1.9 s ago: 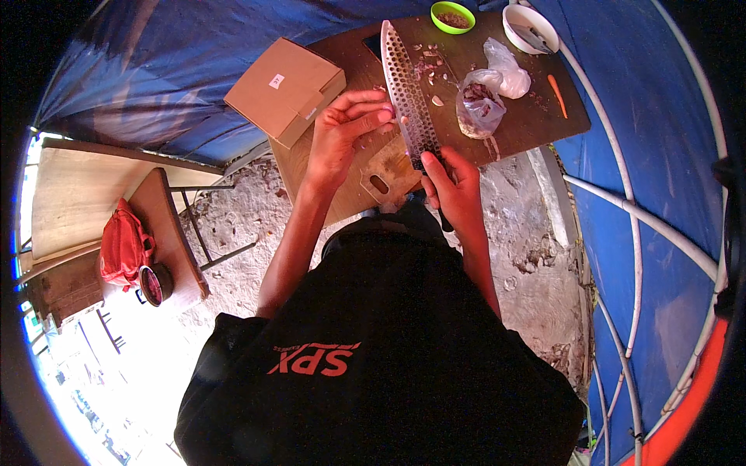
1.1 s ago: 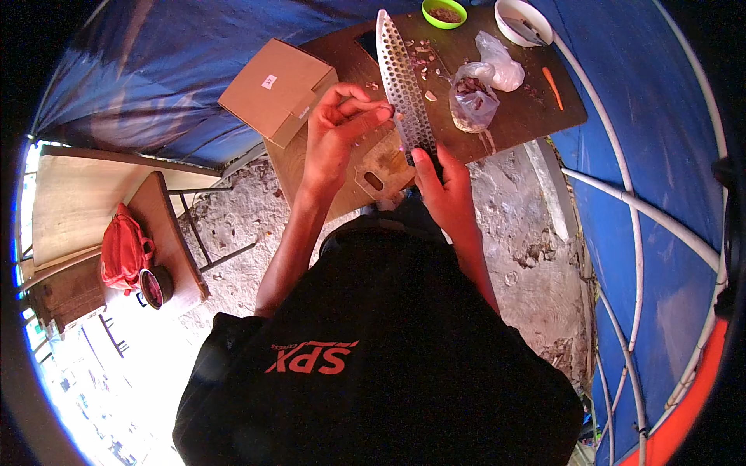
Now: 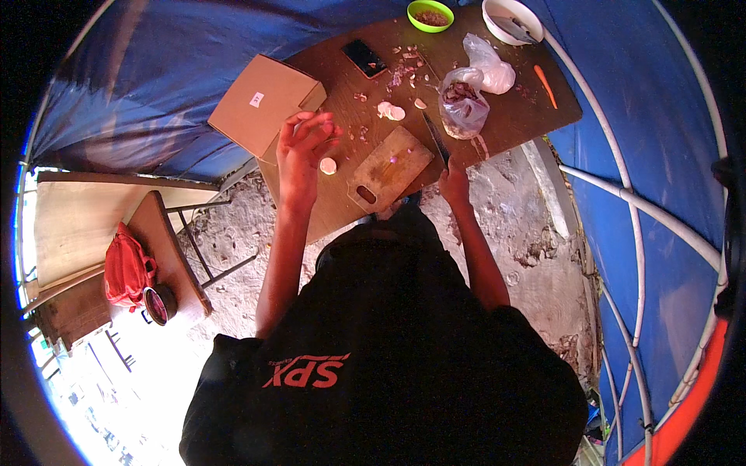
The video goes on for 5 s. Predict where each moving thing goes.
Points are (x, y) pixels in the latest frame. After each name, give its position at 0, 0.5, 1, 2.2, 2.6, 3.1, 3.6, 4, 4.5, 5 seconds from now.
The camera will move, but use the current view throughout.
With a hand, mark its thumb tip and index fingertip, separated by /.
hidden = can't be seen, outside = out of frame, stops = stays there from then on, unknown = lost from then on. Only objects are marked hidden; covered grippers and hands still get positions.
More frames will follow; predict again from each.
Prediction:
large kitchen knife with black handle: (439, 147) (429, 130) hidden (429, 148) stops
small purple shallot: (335, 126) (342, 118) (356, 136) (362, 164) (359, 162) (356, 179) (355, 174) (346, 166) (360, 158) (359, 163)
left hand: (321, 125)/(313, 114) (328, 121)/(328, 110) (349, 135)/(346, 117) (352, 163)/(338, 146) (352, 163)/(339, 150) (355, 177)/(339, 162) (350, 170)/(341, 160) (337, 165)/(346, 159) (349, 156)/(356, 153) (353, 160)/(359, 158)
right hand: (443, 165)/(451, 150) (425, 142)/(430, 128) (360, 148)/(357, 130) (375, 165)/(370, 151) (370, 168)/(367, 158) (355, 184)/(363, 177) (365, 173)/(371, 168) (405, 160)/(409, 161) (370, 160)/(370, 149) (367, 169)/(364, 158)

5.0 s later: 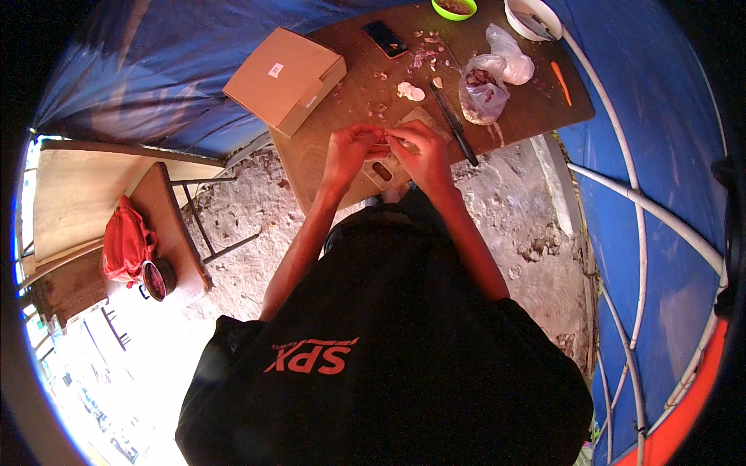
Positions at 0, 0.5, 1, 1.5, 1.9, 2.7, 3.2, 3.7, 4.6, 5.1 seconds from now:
small purple shallot: (384, 134) (386, 136) (379, 137) (383, 132) (383, 131) (389, 130) (394, 128) (390, 134) (398, 144) (390, 144)
left hand: (378, 130)/(382, 130) (377, 129)/(382, 129) (365, 130)/(371, 129) (379, 135)/(385, 135) (377, 129)/(365, 118) (379, 127)/(367, 123) (383, 129)/(370, 120) (384, 136)/(371, 130) (384, 142)/(383, 136) (397, 147)/(389, 141)
right hand: (391, 139)/(390, 128) (415, 131)/(416, 130) (413, 129)/(411, 134) (385, 129)/(387, 137) (387, 131)/(392, 134) (396, 128)/(398, 132) (394, 132)/(401, 128) (388, 145)/(395, 136) (423, 141)/(418, 143) (427, 142)/(424, 141)

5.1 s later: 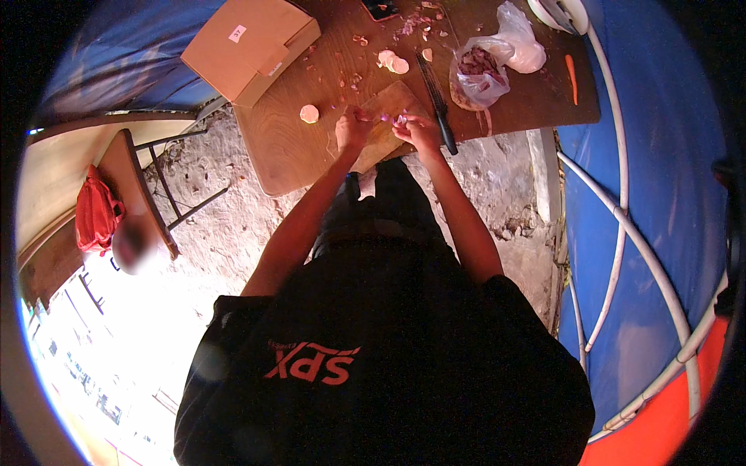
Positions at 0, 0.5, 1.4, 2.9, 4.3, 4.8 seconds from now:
large kitchen knife with black handle: (438, 107) (438, 107) (442, 117) (399, 178) (390, 174) (387, 170)
small purple shallot: (362, 118) (381, 109) (352, 122) (359, 135) stops
left hand: (369, 122)/(361, 115) (386, 115)/(384, 99) (353, 121)/(346, 114) (365, 134)/(355, 116) (360, 132)/(358, 129) (362, 136)/(360, 132)
right hand: (405, 120)/(401, 118) (413, 127)/(417, 121) (439, 139)/(450, 140) (403, 193)/(403, 211) (398, 193)/(397, 186) (393, 188)/(394, 179)

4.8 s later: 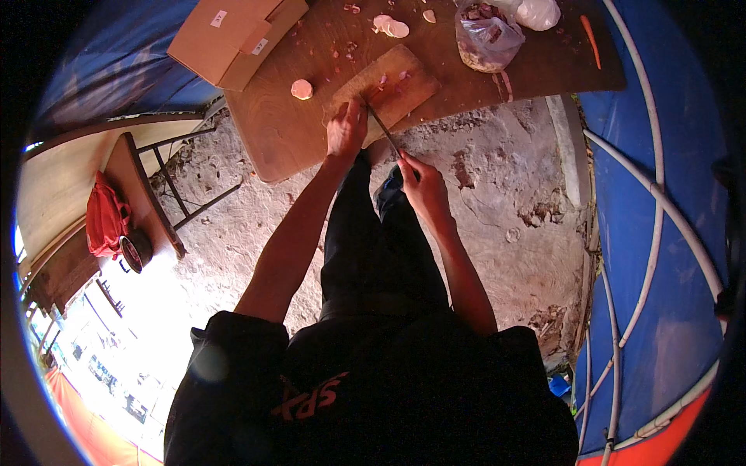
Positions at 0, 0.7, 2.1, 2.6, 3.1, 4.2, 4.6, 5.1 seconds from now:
left hand: (363, 108)/(360, 104) (364, 119)/(363, 106) (366, 123)/(362, 109) (365, 122)/(361, 110) (367, 123)/(361, 110) (365, 126)/(362, 111) stops

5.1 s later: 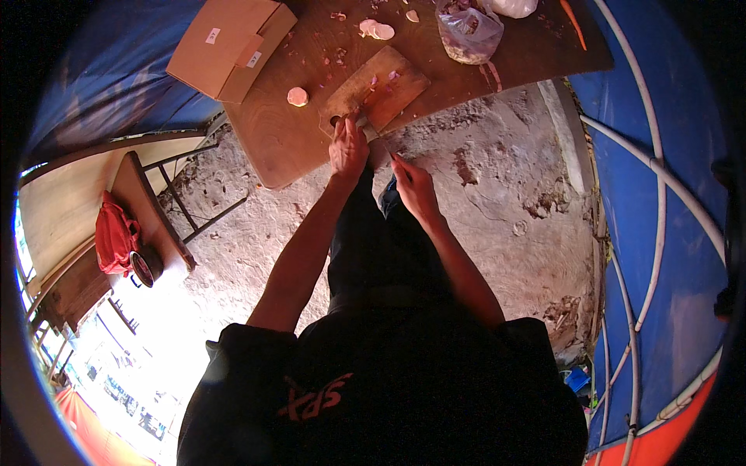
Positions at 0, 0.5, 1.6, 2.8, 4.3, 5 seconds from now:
large kitchen knife with black handle: (387, 149) (387, 145) (407, 125) (413, 143) (408, 150) (401, 152)
small purple shallot: (357, 121) (357, 120) (365, 101) (371, 90) (359, 111) (356, 106)
left hand: (360, 129)/(356, 113) (360, 129)/(356, 113) (372, 108)/(356, 95) (360, 78)/(339, 57) (357, 109)/(360, 94) (353, 102)/(327, 103)
right hand: (394, 162)/(393, 154) (395, 158)/(394, 149) (417, 149)/(417, 141) (421, 165)/(420, 158) (415, 165)/(415, 156) (404, 171)/(417, 153)

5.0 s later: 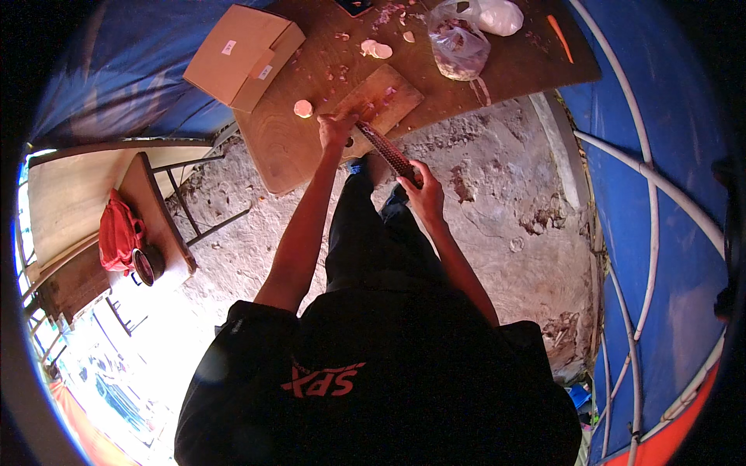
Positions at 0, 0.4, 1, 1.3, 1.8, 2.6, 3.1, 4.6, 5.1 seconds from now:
large kitchen knife with black handle: (396, 161) (395, 160) (394, 154) (391, 155) (399, 161) (391, 157) (385, 152) (380, 149) (376, 142)
left hand: (354, 116)/(330, 117) (360, 120)/(328, 118) (363, 124)/(334, 122) (358, 118)/(333, 116) (365, 123)/(357, 105) (359, 118)/(352, 113) stops
right hand: (399, 179)/(411, 162) (400, 178)/(409, 159) (396, 178)/(391, 157) (397, 173)/(394, 152) (404, 171)/(400, 159) (396, 168)/(396, 158) (390, 166)/(390, 155) (385, 163)/(385, 153) (380, 153)/(382, 140)

